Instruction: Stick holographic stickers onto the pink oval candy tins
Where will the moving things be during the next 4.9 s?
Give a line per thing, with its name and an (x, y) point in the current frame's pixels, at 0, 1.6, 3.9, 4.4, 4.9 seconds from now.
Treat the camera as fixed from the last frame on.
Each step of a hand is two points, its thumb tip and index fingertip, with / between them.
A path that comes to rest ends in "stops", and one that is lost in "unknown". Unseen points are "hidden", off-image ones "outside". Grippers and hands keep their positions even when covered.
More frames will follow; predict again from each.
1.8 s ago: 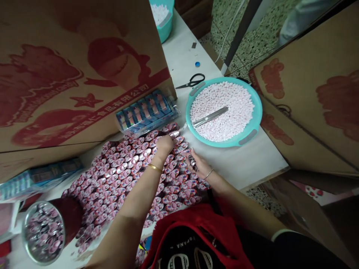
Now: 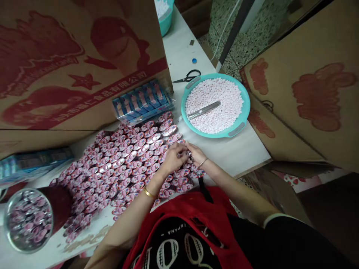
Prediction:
left hand: (186, 153)/(188, 150) (191, 160)/(191, 160) (201, 180)/(203, 175) (190, 161)/(186, 162) (191, 167)/(188, 165)
right hand: (186, 140)/(180, 144) (193, 150)/(186, 153) unknown

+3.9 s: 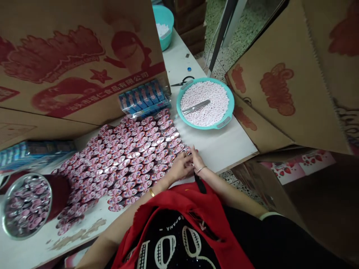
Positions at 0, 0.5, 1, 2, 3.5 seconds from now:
left hand: (192, 165)/(194, 161) (184, 151)/(180, 153) (184, 156)/(182, 155) (37, 213)/(46, 207) (191, 153)/(188, 152)

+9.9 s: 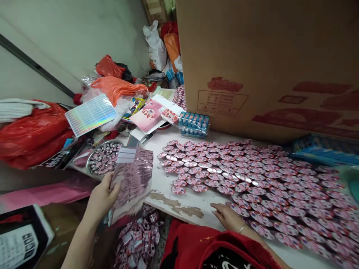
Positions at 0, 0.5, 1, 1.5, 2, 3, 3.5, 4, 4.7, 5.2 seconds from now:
holographic sticker sheet: (132, 182) (137, 173) (132, 168) (131, 154) (174, 164) (185, 161) (185, 164) (180, 157) (187, 169) (188, 173)
white backing sheet: hidden (144, 148) (146, 149) (143, 175) (143, 175) (143, 175) (143, 175) (141, 175) (138, 175) (138, 175)
holographic sticker strip: hidden hidden hidden hidden hidden hidden hidden (142, 157) (192, 137) (190, 145)
left hand: (120, 182)/(118, 174) (123, 171)/(123, 165) (120, 166)/(119, 161) (143, 152)/(149, 151) (182, 149)/(185, 148) (189, 153)/(191, 153) (177, 157)/(178, 158) (138, 161)/(136, 163) (188, 152)/(191, 144) (188, 153)/(191, 146)
right hand: (214, 210)/(207, 206) (210, 209)/(206, 205) (186, 195)/(182, 192) (157, 154)/(158, 139) (188, 147)/(191, 152) (192, 147)/(197, 152) (196, 149)/(198, 153) unknown

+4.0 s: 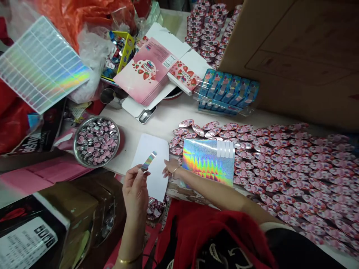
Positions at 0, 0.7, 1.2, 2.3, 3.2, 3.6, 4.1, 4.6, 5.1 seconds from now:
holographic sticker strip: (149, 160) (220, 121) (212, 131) hidden (169, 115) (174, 112) (180, 129) stops
holographic sticker strip: hidden hidden hidden (199, 139) (185, 123) stops
left hand: (143, 169)/(140, 170) (212, 142)/(219, 130) (211, 141)/(215, 131) (202, 143)/(188, 131) (180, 125)/(171, 116) (177, 124)/(172, 117) (175, 129)/(173, 130) (174, 131)/(173, 131) (205, 142)/(204, 137)

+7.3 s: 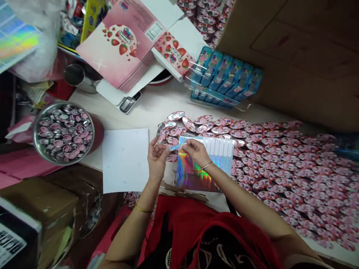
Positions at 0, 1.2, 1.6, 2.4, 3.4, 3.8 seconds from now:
holographic sticker sheet: (204, 164) (204, 164) (204, 164) (204, 164) (203, 165) (216, 176)
holographic sticker strip: (175, 147) (163, 135) (162, 134) (159, 132) stops
left hand: (169, 147)/(158, 137) (154, 140)/(150, 140) (179, 124)/(174, 126) (184, 118)/(184, 118) (198, 140)/(197, 140) (207, 148)/(209, 146)
right hand: (182, 143)/(186, 149) (174, 128)/(174, 123) (196, 125)/(195, 133) (193, 126)/(193, 129) (211, 140)/(210, 135) (215, 140)/(214, 144)

